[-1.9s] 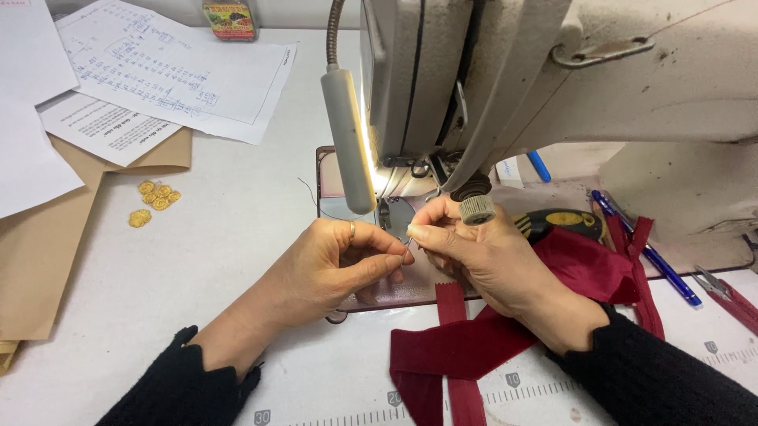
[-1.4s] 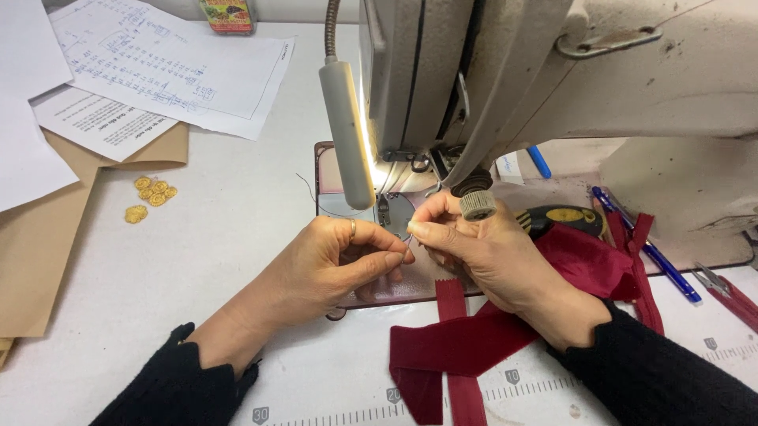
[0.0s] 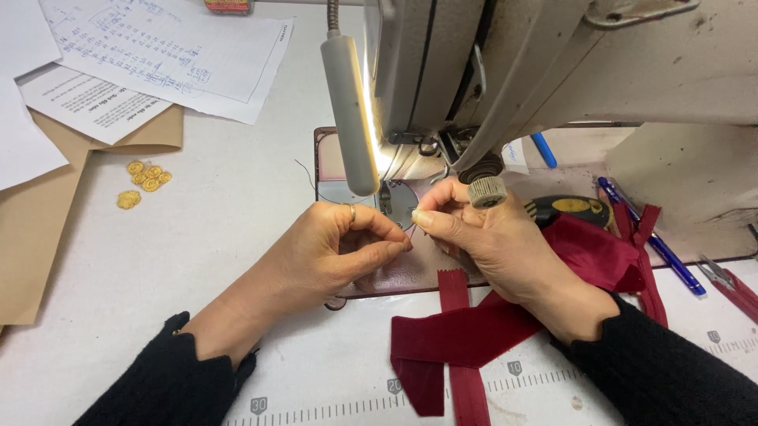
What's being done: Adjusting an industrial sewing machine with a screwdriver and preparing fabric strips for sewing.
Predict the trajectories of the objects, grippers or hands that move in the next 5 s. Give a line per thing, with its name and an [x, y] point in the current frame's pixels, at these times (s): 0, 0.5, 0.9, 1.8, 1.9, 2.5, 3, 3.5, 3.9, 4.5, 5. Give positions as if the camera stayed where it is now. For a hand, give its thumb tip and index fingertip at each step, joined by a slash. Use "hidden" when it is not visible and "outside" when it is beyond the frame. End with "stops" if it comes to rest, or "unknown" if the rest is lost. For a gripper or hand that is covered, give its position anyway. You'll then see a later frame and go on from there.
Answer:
sewing machine needle: [413, 228] [413, 229] [413, 228] [414, 228] [414, 229] [411, 234] hidden hidden hidden [416, 211] [414, 210]
left hand: [403, 254]/[407, 255] [403, 256]/[406, 256] [403, 255]/[407, 255] [403, 255]/[405, 257] [404, 255]/[406, 257] [406, 254]/[406, 259] [408, 243]/[403, 244] [406, 236]/[403, 240] [406, 238]/[401, 241] [391, 212]/[381, 222] [384, 201]/[353, 225]
right hand: [419, 221]/[422, 222] [418, 223]/[417, 225] [419, 223]/[419, 225] [418, 225]/[418, 227] [418, 224]/[419, 225] [411, 229]/[410, 230] [408, 229]/[410, 230] [411, 231]/[410, 233] [412, 231]/[409, 233] [425, 206]/[422, 204] [422, 202]/[419, 204]

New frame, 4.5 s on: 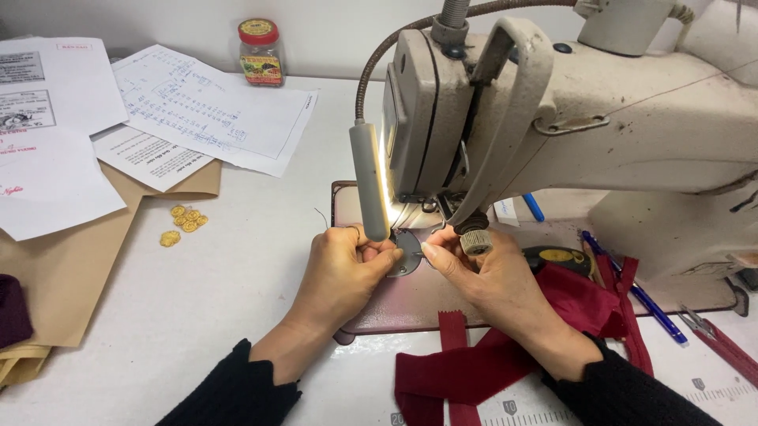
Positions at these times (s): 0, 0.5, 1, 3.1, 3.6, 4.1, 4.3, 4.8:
yellow and black screwdriver: [537, 257] [537, 257] [537, 257] [537, 257] [537, 257] [494, 256] [485, 249] [487, 243]
left hand: [397, 254]/[388, 263] [391, 243]/[363, 264] [394, 240]/[360, 263] unknown
right hand: [427, 249]/[424, 247] [424, 245]/[422, 247] [423, 247]/[421, 249] outside [631, 282]/[612, 278] [504, 275]/[499, 254] [502, 265]/[500, 250] [494, 259]/[485, 242]

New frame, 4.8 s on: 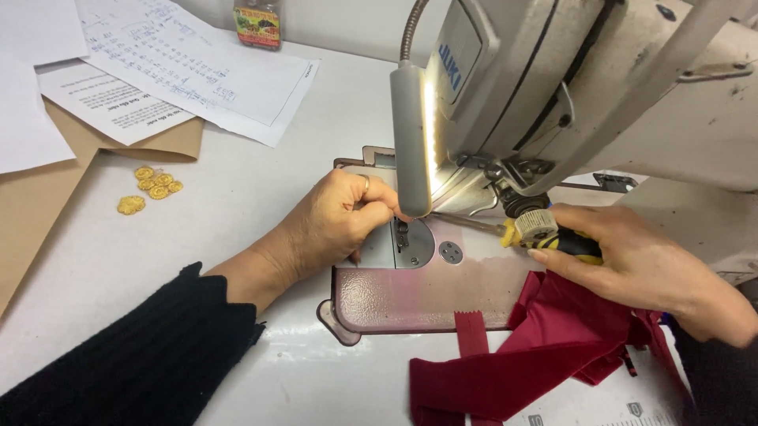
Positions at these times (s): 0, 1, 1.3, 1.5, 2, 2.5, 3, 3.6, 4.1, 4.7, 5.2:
yellow and black screwdriver: [527, 237] [524, 246] [524, 247] [522, 248] [528, 250] [531, 245] [531, 246] [528, 264] [532, 266] [532, 265] [535, 273]
left hand: [381, 211]/[410, 227] [381, 225]/[351, 220] [410, 226]/[352, 214] [408, 227]/[352, 214] [406, 226]/[353, 215] [410, 224]/[352, 212] [410, 223]/[351, 209] [412, 222]/[354, 209] stops
right hand: [534, 254]/[519, 237] [533, 270]/[530, 255] [534, 270]/[546, 266] [534, 271]/[533, 260] [535, 270]/[540, 261] [543, 271]/[546, 244] [544, 272]/[550, 243] [548, 312]/[546, 268] [549, 257]/[545, 300] [550, 275]/[543, 305] [549, 303]/[522, 277]

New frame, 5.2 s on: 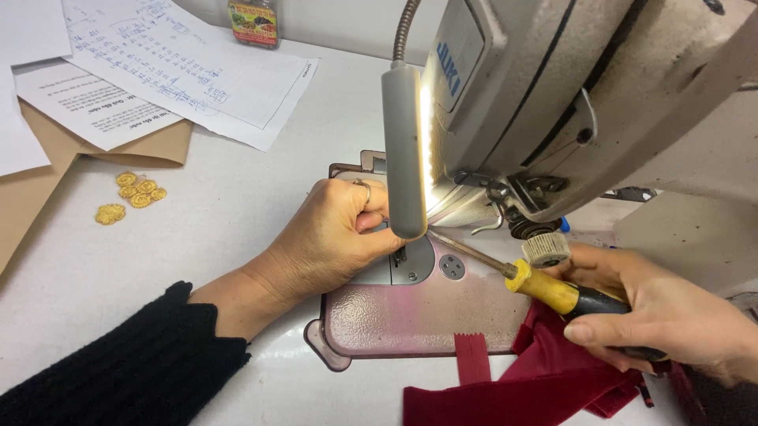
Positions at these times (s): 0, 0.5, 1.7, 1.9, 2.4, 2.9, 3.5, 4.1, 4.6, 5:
left hand: [412, 229]/[347, 221] [412, 229]/[348, 221] [409, 230]/[349, 219] [408, 232]/[347, 221] [414, 230]/[347, 223] [411, 231]/[345, 224] [399, 240]/[397, 241] stops
right hand: [556, 320]/[528, 289] [553, 279]/[539, 324] [545, 319]/[539, 291] [542, 304]/[522, 275] [531, 292]/[545, 342] [525, 293]/[501, 318] [525, 290]/[535, 341] [525, 292]/[527, 338] [529, 294]/[511, 323] [528, 294]/[515, 327]

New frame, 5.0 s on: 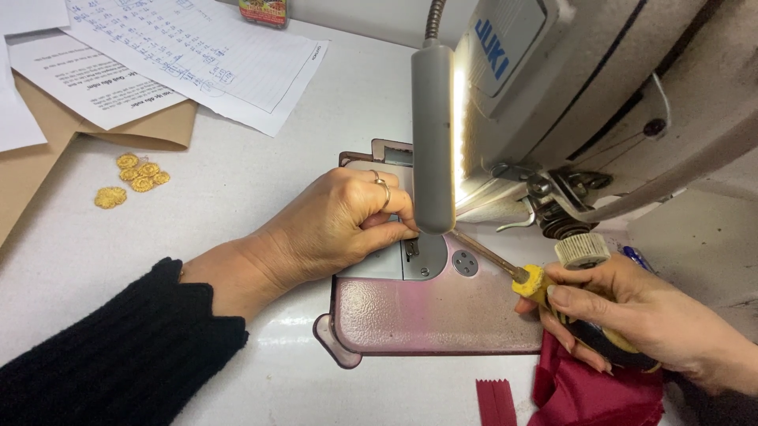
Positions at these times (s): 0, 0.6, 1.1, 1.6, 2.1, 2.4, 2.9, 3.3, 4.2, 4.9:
left hand: [414, 233]/[413, 233] [414, 231]/[415, 233] [425, 212]/[368, 221] [419, 209]/[364, 215] [425, 210]/[365, 216] [420, 227]/[383, 229] [416, 227]/[422, 228] [418, 228]/[424, 226] [418, 228]/[420, 227] [418, 206]/[371, 223]
right hand: [544, 291]/[528, 325] [543, 285]/[547, 338] [541, 286]/[521, 324] stops

